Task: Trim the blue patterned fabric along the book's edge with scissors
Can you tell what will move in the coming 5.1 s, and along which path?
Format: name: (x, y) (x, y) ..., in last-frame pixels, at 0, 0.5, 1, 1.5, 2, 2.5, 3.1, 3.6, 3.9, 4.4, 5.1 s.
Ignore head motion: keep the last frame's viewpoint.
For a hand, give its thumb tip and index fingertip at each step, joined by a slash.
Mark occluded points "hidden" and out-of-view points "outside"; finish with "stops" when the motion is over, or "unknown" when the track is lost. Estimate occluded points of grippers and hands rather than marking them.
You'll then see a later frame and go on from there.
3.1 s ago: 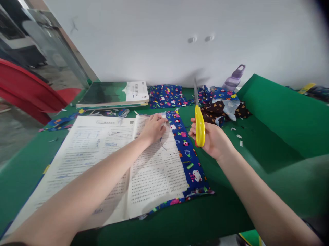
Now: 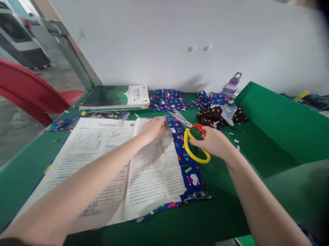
scissors with yellow and orange handles: (191, 132) (193, 136) (187, 137) (182, 137) stops
left hand: (163, 126)/(167, 125) (160, 119)/(166, 116) (162, 120)/(169, 120) (163, 120)/(170, 120) (163, 120)/(170, 120) (163, 121)/(170, 120) (163, 121)/(167, 118) (162, 120)/(165, 116) stops
right hand: (191, 140)/(200, 136) (195, 147)/(204, 138) (189, 147)/(199, 138) (183, 146)/(193, 139) (180, 144)/(191, 139) (179, 145)/(190, 141) (179, 145)/(189, 144) (179, 144)/(189, 143) (180, 145)/(189, 144) (180, 145)/(190, 144) (183, 143)/(189, 144)

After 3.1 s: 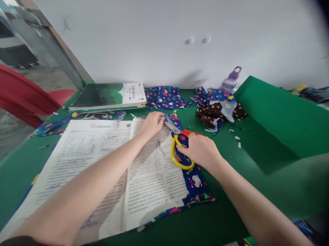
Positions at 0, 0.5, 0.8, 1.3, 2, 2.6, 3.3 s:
scissors with yellow and orange handles: (179, 137) (179, 137) (179, 137) (179, 137) (182, 136) (188, 125) (197, 118)
left hand: (161, 120)/(165, 117) (160, 119)/(163, 115) (160, 119)/(162, 115) (160, 119)/(162, 115) (160, 119)/(162, 115) (160, 120)/(164, 118) (162, 122)/(166, 123)
right hand: (179, 145)/(190, 144) (179, 145)/(190, 143) (180, 145)/(189, 143) (180, 146)/(190, 143) (183, 143)/(190, 143) (187, 133)/(194, 135) (196, 124)/(192, 124)

